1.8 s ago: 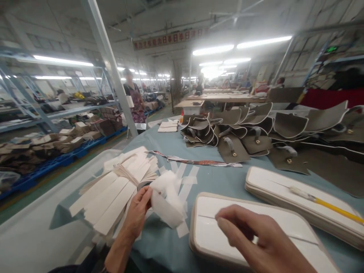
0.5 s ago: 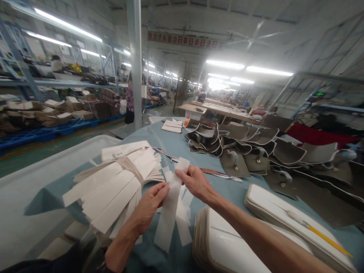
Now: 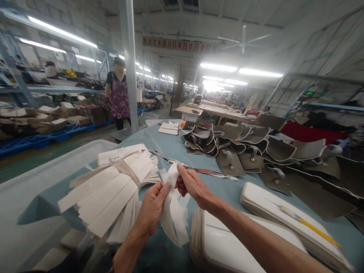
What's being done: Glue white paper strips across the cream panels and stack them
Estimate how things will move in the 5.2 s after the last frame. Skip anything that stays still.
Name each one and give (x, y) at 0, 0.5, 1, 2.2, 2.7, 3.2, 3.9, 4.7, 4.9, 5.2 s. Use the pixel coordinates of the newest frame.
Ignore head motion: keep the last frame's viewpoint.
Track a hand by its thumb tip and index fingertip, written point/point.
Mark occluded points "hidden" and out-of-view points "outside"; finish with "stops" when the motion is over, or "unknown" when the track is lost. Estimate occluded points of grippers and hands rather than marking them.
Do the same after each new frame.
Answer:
translucent white paper strip: (169, 199) (166, 216) (167, 206) (174, 204) (179, 209) (184, 215) (194, 213) outside outside (268, 268)
translucent white paper strip: hidden hidden hidden hidden hidden hidden (177, 203) (190, 248) (195, 262) outside
left hand: (174, 183)/(172, 192) (169, 184)/(171, 198) (167, 194)/(165, 205) (173, 198)/(170, 217) unknown
right hand: (174, 164)/(176, 186) (177, 191)/(176, 199) (184, 177)/(181, 182) unknown

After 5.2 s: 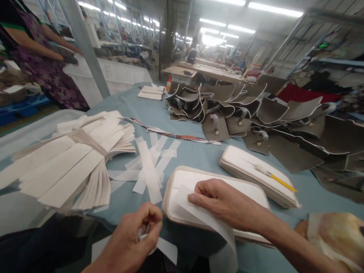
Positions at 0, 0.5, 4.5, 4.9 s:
translucent white paper strip: (219, 226) (223, 219) (207, 193) (245, 199)
translucent white paper strip: (154, 243) (131, 224) hidden (164, 220)
left hand: (158, 222)/(155, 232) (161, 209)/(170, 204) unknown
right hand: (188, 198)/(206, 209) (181, 193)/(198, 199) (278, 204)/(280, 204) (185, 247)/(195, 196)

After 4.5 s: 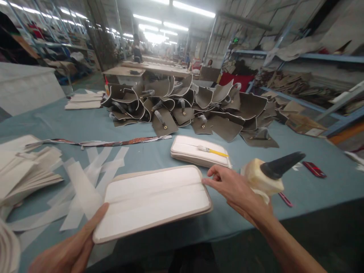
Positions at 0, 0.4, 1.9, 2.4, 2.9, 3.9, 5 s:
translucent white paper strip: (155, 194) (184, 184) stops
translucent white paper strip: hidden (102, 249) hidden (137, 143) (157, 151) (156, 153) (161, 156)
yellow-handled glue brush: (213, 151) (213, 151) (213, 151) (211, 149) (212, 152) (189, 141) (237, 150)
right hand: (205, 178)/(208, 177) outside/(117, 210) (229, 162)/(221, 161) (218, 152)/(215, 148) (216, 152)/(216, 152) (191, 141)/(190, 140) (242, 149)/(239, 150)

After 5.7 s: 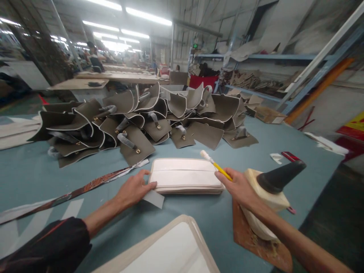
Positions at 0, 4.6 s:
yellow-handled glue brush: (217, 166) (193, 187)
cream panel with rounded corners: (185, 174) outside

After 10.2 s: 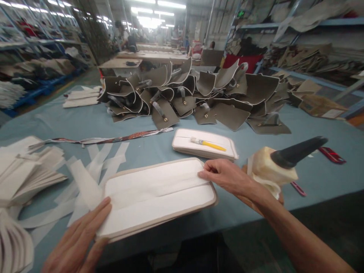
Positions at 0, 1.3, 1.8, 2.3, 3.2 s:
translucent white paper strip: (156, 190) (144, 196) (149, 196) (148, 195) (156, 194)
left hand: (102, 239)/(109, 209) (107, 239)/(110, 208) (106, 244)/(109, 205) (100, 244)/(108, 203) (136, 238)/(125, 201)
right hand: (200, 173)/(211, 179) (171, 228)/(167, 189) (177, 225)/(171, 191) (178, 223)/(171, 190) (176, 225)/(173, 190)

